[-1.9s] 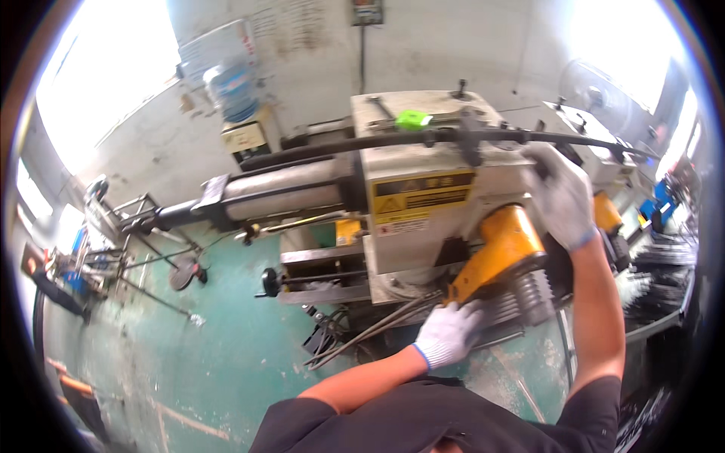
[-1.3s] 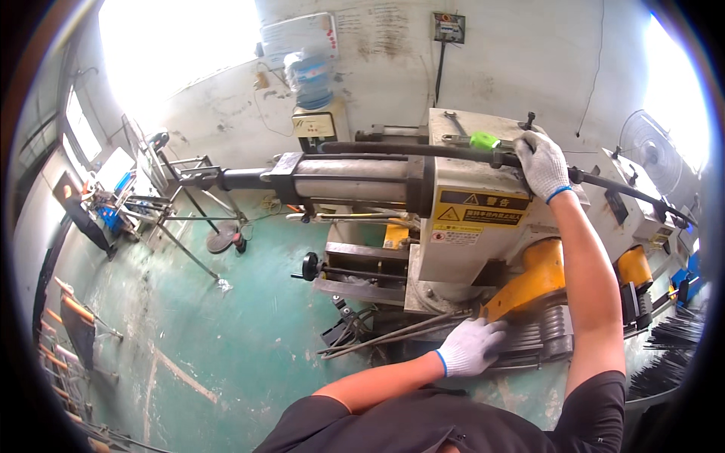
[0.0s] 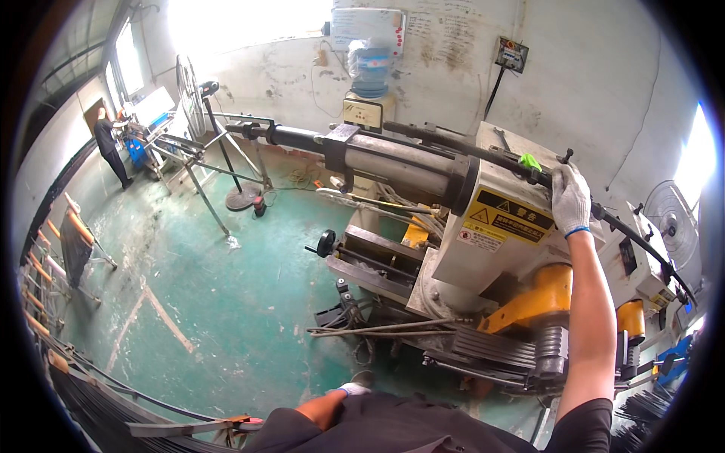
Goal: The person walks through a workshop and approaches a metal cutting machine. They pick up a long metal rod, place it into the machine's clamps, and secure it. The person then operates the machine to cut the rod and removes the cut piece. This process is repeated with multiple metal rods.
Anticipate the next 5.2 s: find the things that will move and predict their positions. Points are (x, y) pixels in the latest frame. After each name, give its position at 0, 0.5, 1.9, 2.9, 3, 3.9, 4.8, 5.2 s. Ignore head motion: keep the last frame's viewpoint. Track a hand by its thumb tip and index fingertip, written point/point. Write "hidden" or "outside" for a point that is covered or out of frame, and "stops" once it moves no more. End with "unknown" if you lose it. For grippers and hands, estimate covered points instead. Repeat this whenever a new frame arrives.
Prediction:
green and black tape measure: (529, 162) (529, 162) (529, 162) (544, 203) (541, 230) (470, 410) (484, 404) (498, 409)
left hand: (373, 395)/(369, 392) (371, 388)/(364, 388) (364, 379)/(363, 380) (358, 319)/(362, 316) (357, 309)/(363, 305) (491, 430)/(496, 399) (493, 423)/(505, 402) (517, 427)/(514, 408)
right hand: (557, 172)/(558, 173) (561, 175)/(561, 176) (563, 175)/(564, 175) (529, 216)/(552, 178) (514, 247)/(544, 200) (474, 440)/(515, 401) (501, 412)/(509, 405) (515, 413)/(520, 409)

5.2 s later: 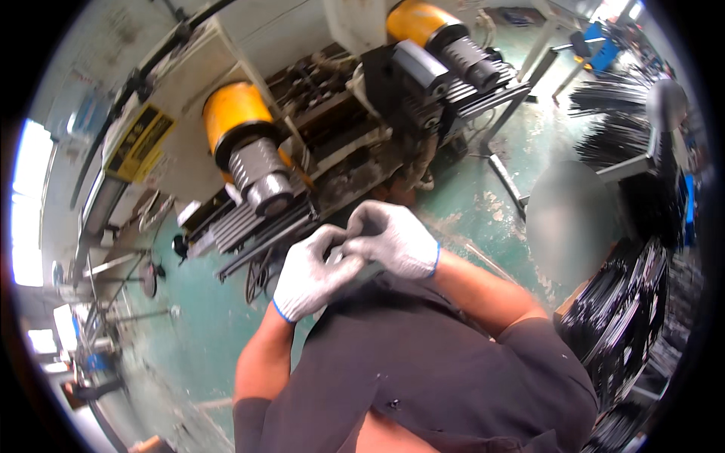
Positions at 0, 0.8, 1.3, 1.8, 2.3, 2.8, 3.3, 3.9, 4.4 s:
green and black tape measure: (336, 253) (344, 264) (333, 254) (333, 258) (228, 281) (230, 267) (235, 257) (264, 311) (232, 342)
left hand: (361, 262)/(347, 240) (365, 282)/(348, 239) (353, 268)/(333, 233) (356, 271)/(341, 234) (236, 279)/(235, 275) (243, 260)/(240, 260) (243, 255)/(241, 253) (271, 310)/(270, 309) (235, 340)/(238, 338)
right hand: (347, 246)/(355, 235) (355, 255)/(353, 240) (353, 256)/(352, 250) (352, 254)/(356, 243) (505, 103)/(501, 104) (495, 81)/(496, 81) (508, 82)/(505, 80) (401, 211)/(400, 215) (345, 268)/(351, 266)

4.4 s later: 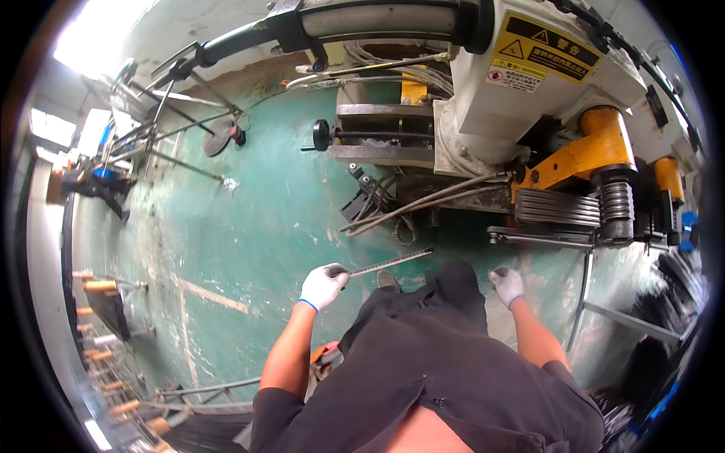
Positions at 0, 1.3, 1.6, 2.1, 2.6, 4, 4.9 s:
green and black tape measure: (339, 275) (348, 110) (362, 102) stops
left hand: (346, 276)/(345, 275) (351, 111)/(351, 112) (365, 107)/(365, 105) (370, 103)/(372, 102) stops
right hand: (490, 275)/(493, 276) (300, 188)/(301, 193) (304, 144)/(321, 156) (306, 111)/(304, 110) (298, 138)/(299, 137) (310, 120)/(310, 117) (303, 138)/(299, 140)

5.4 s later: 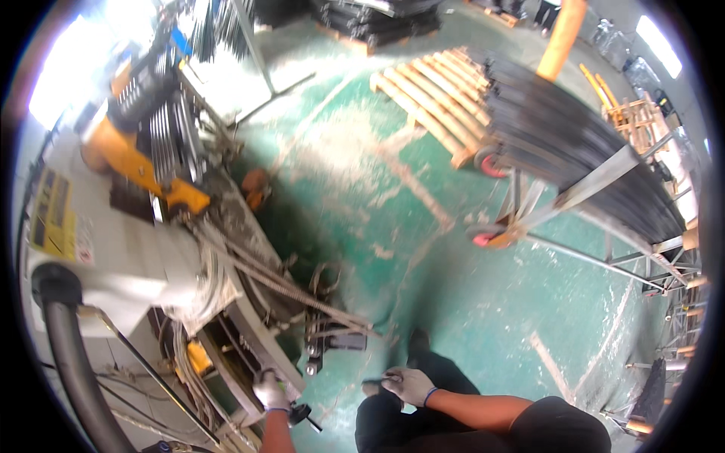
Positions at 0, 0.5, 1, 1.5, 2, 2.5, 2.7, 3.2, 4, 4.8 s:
green and black tape measure: (267, 377) (355, 256) (320, 119) (210, 107) (154, 95) (167, 57) (165, 53) (158, 75) (165, 162) (166, 171)
left hand: (270, 374)/(274, 372) (349, 269)/(346, 249) (335, 161)/(337, 160) (237, 150)/(240, 166) (185, 163)/(191, 169) (192, 130)/(196, 133) (185, 127)/(190, 130) (176, 125)/(180, 130) (165, 138)/(170, 153) (167, 147)/(176, 161)
right hand: (384, 383)/(386, 376) (355, 264)/(345, 264) (349, 139)/(349, 140) (289, 22)/(289, 30) (191, 39)/(191, 47) (165, 67)/(164, 70) stops

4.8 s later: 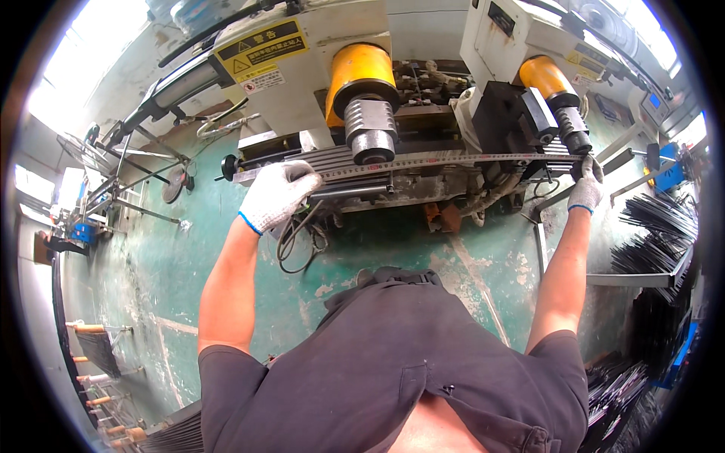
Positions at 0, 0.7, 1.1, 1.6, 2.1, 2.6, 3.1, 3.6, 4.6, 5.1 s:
green and black tape measure: (299, 176) (302, 177) (302, 177) (317, 197) (305, 179) (317, 151) (317, 151) (317, 151) hidden hidden
left hand: (316, 179)/(314, 183) (319, 179)/(315, 181) (322, 180)/(312, 181) (336, 200)/(329, 201) (321, 179)/(312, 179) (308, 142)/(301, 140) (228, 242)/(230, 243) (211, 247)/(215, 250) (152, 184)/(156, 185) (162, 118)/(163, 121)
right hand: (588, 156)/(586, 155) (589, 158)/(587, 157) (589, 159)/(587, 158) (592, 169)/(590, 167) (446, 229)/(443, 232) (412, 249)/(412, 251) (294, 247)/(299, 246) (227, 200)/(230, 199) (143, 114)/(149, 114) (144, 121)/(150, 117)

